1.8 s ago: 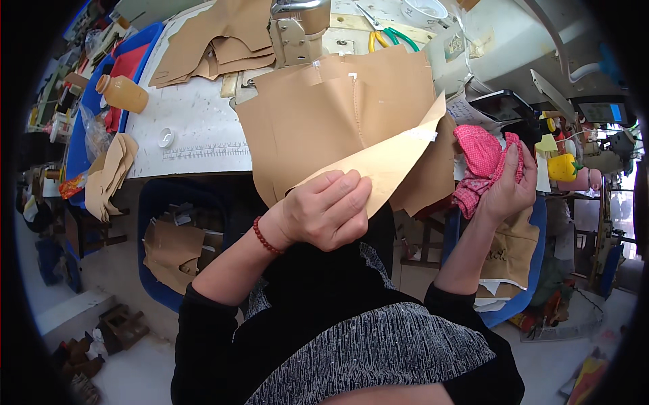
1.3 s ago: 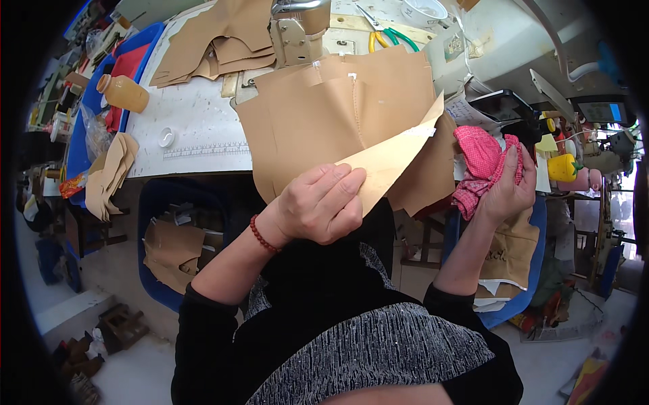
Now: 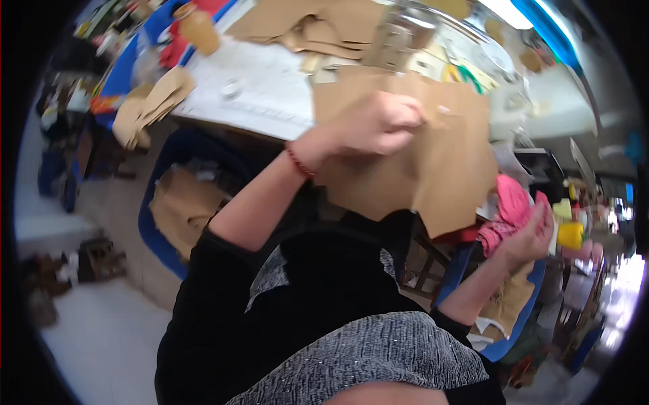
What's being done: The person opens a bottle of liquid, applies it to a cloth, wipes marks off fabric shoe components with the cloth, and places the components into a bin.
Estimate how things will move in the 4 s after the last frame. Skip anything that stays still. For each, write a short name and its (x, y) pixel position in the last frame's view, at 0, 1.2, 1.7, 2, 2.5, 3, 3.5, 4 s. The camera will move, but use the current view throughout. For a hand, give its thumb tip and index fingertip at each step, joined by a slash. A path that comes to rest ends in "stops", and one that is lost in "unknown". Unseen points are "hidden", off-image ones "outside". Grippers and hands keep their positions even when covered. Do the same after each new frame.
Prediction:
pink checked cloth: (509, 210) (533, 196) (513, 202) (511, 206) (511, 214) stops
tan fabric shoe component: (411, 152) (189, 204) (191, 197) (188, 189) stops
stack of tan fabric shoe components: (406, 101) (406, 101) (406, 101) (406, 101) (406, 101) (427, 140) (457, 139) (444, 147)
left hand: (405, 136)/(407, 125) (161, 211)/(161, 209) (173, 198)/(171, 192) (262, 142)/(260, 139) (377, 116)/(379, 87) (401, 113)/(405, 93) (418, 168)/(436, 157) (421, 130)/(427, 94)
right hand: (543, 206)/(547, 203) (566, 181)/(568, 182) (549, 189)/(554, 187) (544, 196)/(550, 194) (540, 205)/(545, 203) (539, 203)/(545, 200) (537, 206)/(544, 205) (534, 207)/(540, 205)

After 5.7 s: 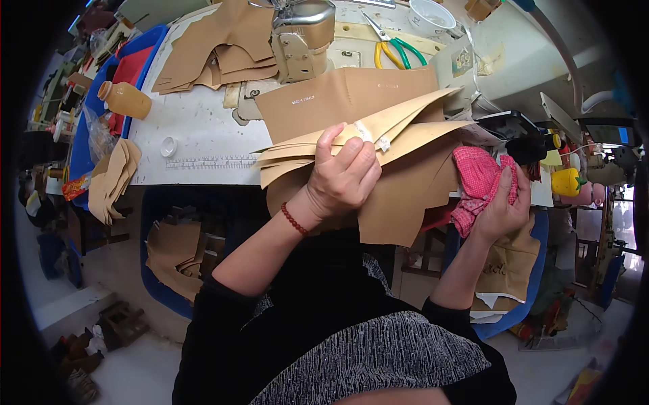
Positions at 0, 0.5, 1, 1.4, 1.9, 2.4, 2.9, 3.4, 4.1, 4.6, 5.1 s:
pink checked cloth: hidden (476, 182) (474, 185) (475, 185) (477, 190) (477, 188) (476, 186) (477, 188) (485, 185) (491, 139) (462, 92)
stack of tan fabric shoe components: (373, 150) (372, 150) (370, 151) (367, 153) (366, 153) (362, 155) stops
left hand: (370, 167)/(369, 162) (364, 162)/(367, 153) (363, 165)/(363, 156) (359, 157)/(362, 150) (365, 183)/(369, 172) (363, 176)/(364, 167) (348, 148)/(351, 142) (338, 118)/(334, 106) (360, 147)/(366, 136) (355, 148)/(373, 129) (348, 144)/(369, 123)

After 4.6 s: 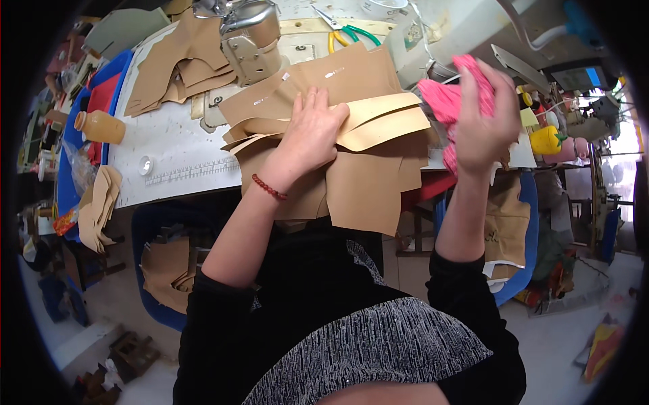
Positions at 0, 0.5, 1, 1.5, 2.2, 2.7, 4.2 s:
pink checked cloth: (451, 101) (419, 64) (402, 81) (401, 81) (401, 79) (405, 78) (397, 76)
left hand: (321, 136)/(336, 115) (315, 134)/(332, 110) (321, 135)/(334, 112) (328, 135)/(335, 112) stops
right hand: (467, 69)/(476, 60) (352, 38)/(360, 32) (337, 68)/(349, 65) (340, 73)/(347, 70) (343, 74)/(344, 72) (345, 72)/(351, 71) (342, 76)/(346, 74)

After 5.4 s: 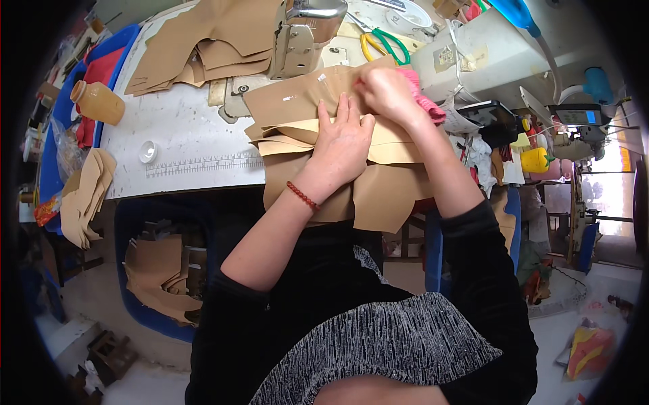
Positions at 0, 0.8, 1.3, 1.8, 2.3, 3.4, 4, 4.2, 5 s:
pink checked cloth: (419, 91) (412, 90) (422, 92) (424, 96) (408, 84) (464, 100) (442, 109) (436, 109) (428, 103)
right hand: (358, 86)/(364, 85) (365, 88)/(367, 84) (369, 76)/(373, 74) (370, 73)/(372, 72) (401, 59)/(408, 59) (402, 40)/(420, 30) (391, 67)/(396, 67) (385, 63)/(392, 68) (375, 81)/(378, 81)

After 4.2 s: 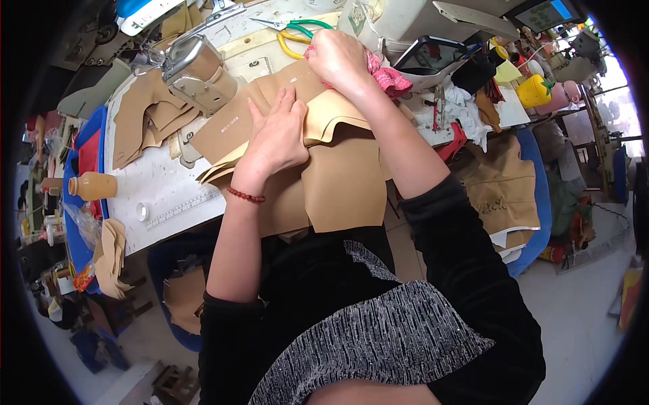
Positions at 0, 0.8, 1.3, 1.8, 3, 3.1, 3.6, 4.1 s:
pink checked cloth: (383, 74) (372, 72) (377, 70) (374, 68) (369, 64) (363, 70) (374, 65) (380, 64)
left hand: (291, 137)/(297, 110) (304, 136)/(303, 110) stops
right hand: (308, 52)/(320, 53) (309, 73)/(314, 72) (310, 76)/(315, 76) (306, 80)/(311, 78) (303, 71)/(307, 68) (298, 87)/(302, 84) (307, 75)/(313, 70) (320, 77)/(323, 73)

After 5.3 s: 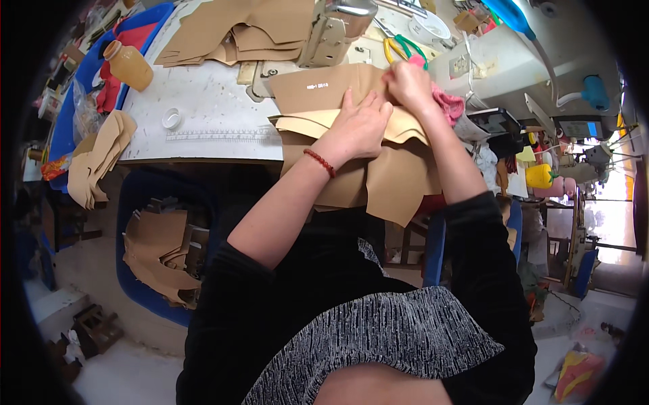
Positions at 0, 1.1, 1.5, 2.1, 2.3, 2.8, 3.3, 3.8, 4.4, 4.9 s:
pink checked cloth: (443, 98) (372, 99) (380, 96) (378, 98) (385, 96) (373, 98) (367, 103) (369, 103) (387, 101) (376, 96)
stack of tan fabric shoe components: (367, 138) (364, 142) (361, 143) (355, 148) stops
left hand: (369, 135)/(379, 112) (319, 163)/(320, 136) (317, 162)/(320, 137) (309, 162)/(309, 145) (312, 166)/(311, 159) (308, 164)/(309, 156) stops
right hand: (387, 76)/(392, 77) (311, 108)/(318, 104) (312, 97)/(323, 95) (314, 108)/(324, 105) (321, 96)/(328, 93) (302, 106)/(316, 102) (300, 116)/(308, 112) (303, 117)/(312, 116) (320, 101)/(329, 99) (306, 101)/(315, 98)

